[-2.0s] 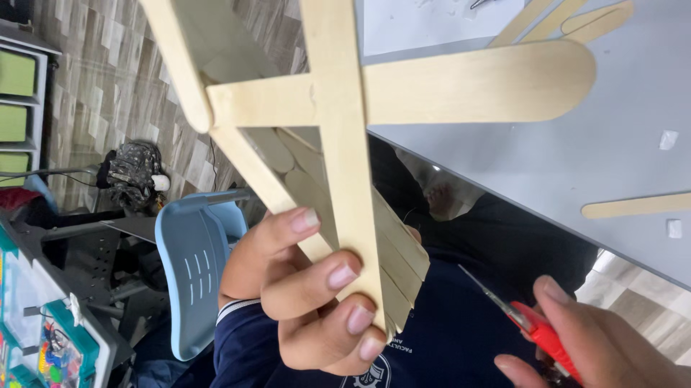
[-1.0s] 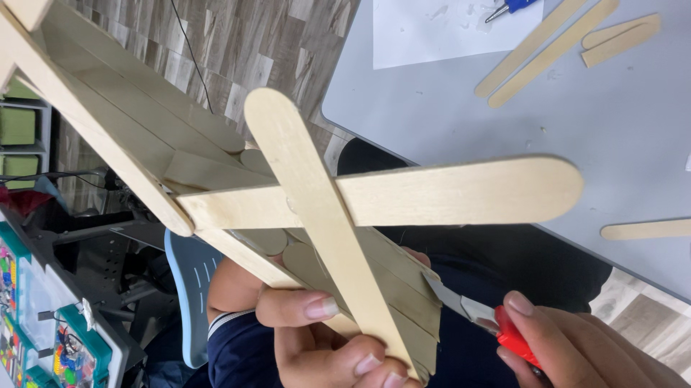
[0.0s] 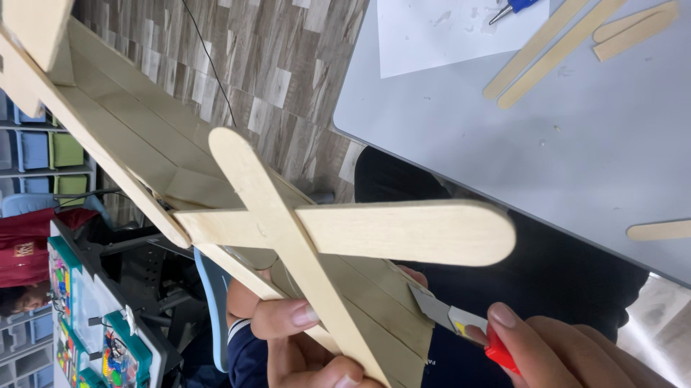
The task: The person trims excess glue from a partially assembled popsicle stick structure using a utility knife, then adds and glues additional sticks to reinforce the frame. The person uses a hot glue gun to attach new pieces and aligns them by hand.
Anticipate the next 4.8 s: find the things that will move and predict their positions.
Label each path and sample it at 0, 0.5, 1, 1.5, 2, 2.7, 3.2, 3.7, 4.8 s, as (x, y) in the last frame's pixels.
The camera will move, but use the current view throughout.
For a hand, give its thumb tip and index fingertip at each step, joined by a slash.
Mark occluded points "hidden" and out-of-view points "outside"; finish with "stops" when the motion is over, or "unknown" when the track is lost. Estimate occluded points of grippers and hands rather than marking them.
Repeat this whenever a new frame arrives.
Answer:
popsicle stick structure: (216, 194) (208, 188) (214, 159) (229, 129) (228, 139) (227, 142) (222, 143) (270, 148) (305, 138)
red utility knife: (498, 347) (484, 342) (481, 332) (507, 331) (501, 326) (495, 324) (494, 305) (528, 225) (660, 97)
left hand: (385, 333)/(351, 342) (401, 324)/(354, 337) (394, 324)/(334, 335) (420, 243)/(387, 337) (393, 286)/(353, 312) (412, 288)/(358, 320) (431, 238)/(404, 329) (417, 288)/(428, 346) (437, 296)/(438, 350)
right hand: (503, 359)/(505, 307) (490, 348)/(492, 303) (489, 338)/(492, 293) (506, 345)/(511, 289) (502, 332)/(516, 292) (493, 329)/(509, 287) (503, 331)/(506, 273) (491, 273)/(490, 201) (624, 162)/(637, 120)

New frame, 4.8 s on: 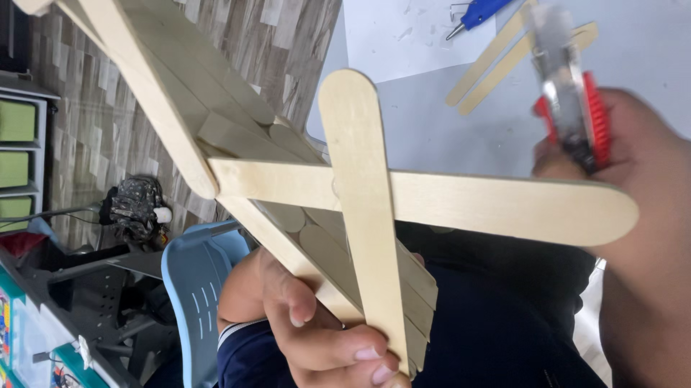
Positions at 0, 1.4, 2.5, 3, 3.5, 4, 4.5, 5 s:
popsicle stick structure: (254, 151) (420, 136) (316, 93) (309, 93) (271, 108) (205, 154) (209, 137) (210, 142)
red utility knife: (569, 108) (501, 138) (503, 314) (511, 316) (508, 325) (505, 353) (504, 353) (511, 335)
left hand: (389, 298)/(390, 350) (402, 285)/(394, 353) (430, 344)/(430, 367) outside outside/(400, 343) (400, 241)/(388, 326) (447, 305)/outside (448, 317)/(432, 369)
right hand: (546, 165)/(554, 128) (462, 212)/(443, 183) (488, 362)/(508, 270) (506, 345)/(524, 272) (512, 339)/(513, 282) (495, 292)/(498, 317) (488, 290)/(490, 315) (459, 330)/(462, 311)

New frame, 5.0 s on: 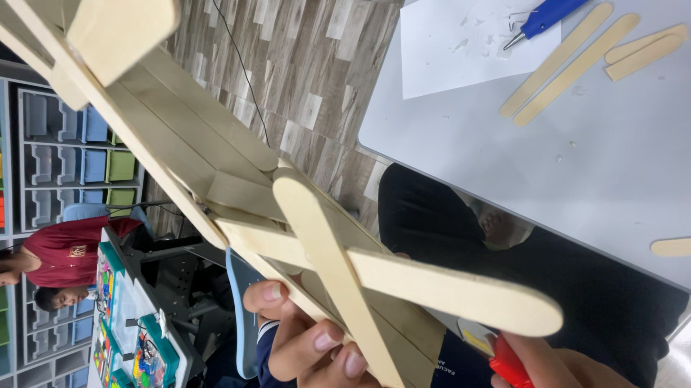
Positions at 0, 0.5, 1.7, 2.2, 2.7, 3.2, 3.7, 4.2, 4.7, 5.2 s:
popsicle stick structure: (248, 196) (247, 204) (264, 195) (242, 206) (229, 212) (226, 213) (206, 222) (201, 215) (200, 204) (167, 217)
red utility knife: (506, 359) hidden (467, 346) (465, 340) (460, 333) (458, 342) (454, 346) (469, 350) (456, 332) (455, 324)
left hand: (389, 319)/(364, 347) (371, 308)/(345, 344) (349, 369)/(335, 320) (353, 336)/(323, 324) (349, 351)/(323, 329) (317, 379)/(308, 333) (331, 279)/(302, 343) (321, 261)/(293, 329) (319, 338)/(298, 318) (282, 325)/(262, 360)
right hand: (456, 347)/(466, 331) (464, 348)/(469, 317) (462, 350)/(464, 306) (468, 340)/(468, 301) (470, 343)/(470, 301) (468, 347)/(468, 308) (459, 345)/(460, 297) (461, 347)/(467, 290) (464, 350)/(470, 295) (466, 347)/(471, 289)

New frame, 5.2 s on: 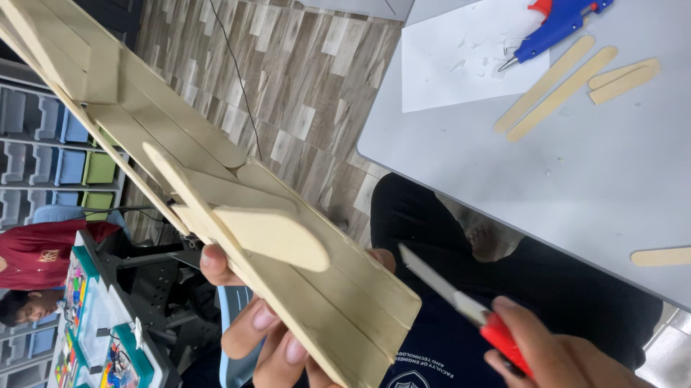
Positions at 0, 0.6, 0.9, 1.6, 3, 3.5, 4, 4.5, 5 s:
popsicle stick structure: (216, 189) (233, 164) (282, 158) (418, 141) (395, 176) (406, 174) (427, 174) (471, 168) (457, 164)
red utility knife: (501, 336) (626, 212) outside (601, 240) (447, 237) (447, 237) (608, 218) (544, 248) (546, 234)
left hand: (348, 329)/(338, 371) (345, 345)/outside (325, 302)/(201, 310) (297, 171)/(313, 100) (422, 300)/(344, 261) (423, 294)/(371, 256) (444, 229)/(434, 238) (498, 251)/(476, 218) (463, 211)/(465, 205)
right hand: (503, 363)/(507, 298) (651, 248)/(681, 237) (668, 189)/(684, 181) (562, 229)/(588, 177) (423, 274)/(418, 277) (501, 273)/(506, 268) (654, 244)/(670, 218) (549, 302)/(560, 253) (528, 277)/(553, 249)

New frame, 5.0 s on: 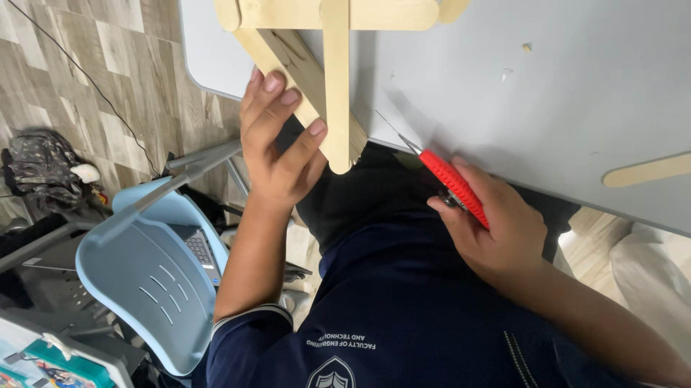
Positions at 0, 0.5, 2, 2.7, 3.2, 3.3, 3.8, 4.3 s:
popsicle stick structure: (289, 38) (294, 31) (282, 11) (276, 8) (271, 2) stops
red utility knife: (451, 183) (427, 171) (431, 144) (423, 149) (423, 141) (421, 142) (423, 146) (427, 151)
left hand: (328, 124)/(321, 124) (326, 105)/(316, 108) (313, 110)/(315, 108) (305, 115)/(311, 108) (319, 113)/(306, 106) (319, 109)/(305, 103) (320, 103)/(310, 100) (320, 101)/(311, 99)
right hand: (433, 201)/(462, 157) (412, 220)/(423, 167) (406, 208)/(426, 155) (402, 214)/(422, 161) (399, 208)/(419, 153) (398, 210)/(418, 154) (403, 210)/(420, 160) (408, 214)/(426, 165)

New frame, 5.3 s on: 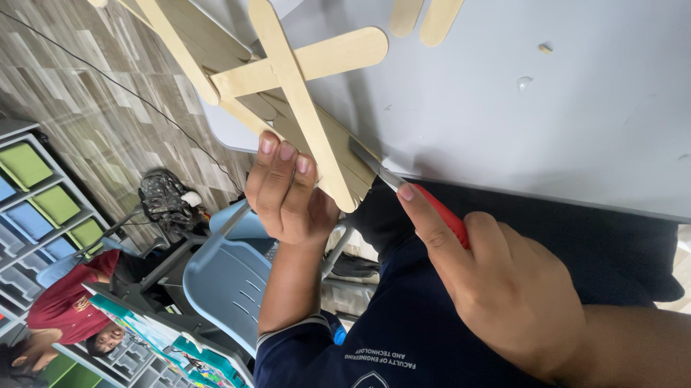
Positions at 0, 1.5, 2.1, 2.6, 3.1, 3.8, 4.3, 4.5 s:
popsicle stick structure: (246, 78) (253, 70) (251, 91) (266, 87) stops
red utility knife: (435, 210) (524, 192) outside outside (592, 314) outside outside outside
left hand: (316, 153)/(308, 156) (315, 143)/(309, 152) (346, 173)/(322, 185) (359, 263)/(329, 267) (429, 350)/(436, 334) (579, 316)/(610, 317) (400, 217)/(340, 200) (401, 193)/(352, 192)
right hand: (435, 242)/(408, 194) (514, 220)/(550, 161) (677, 137)/outside (679, 301)/(686, 236) (582, 333)/(586, 297) outside (496, 163)/(484, 141) (418, 143)/(401, 132)

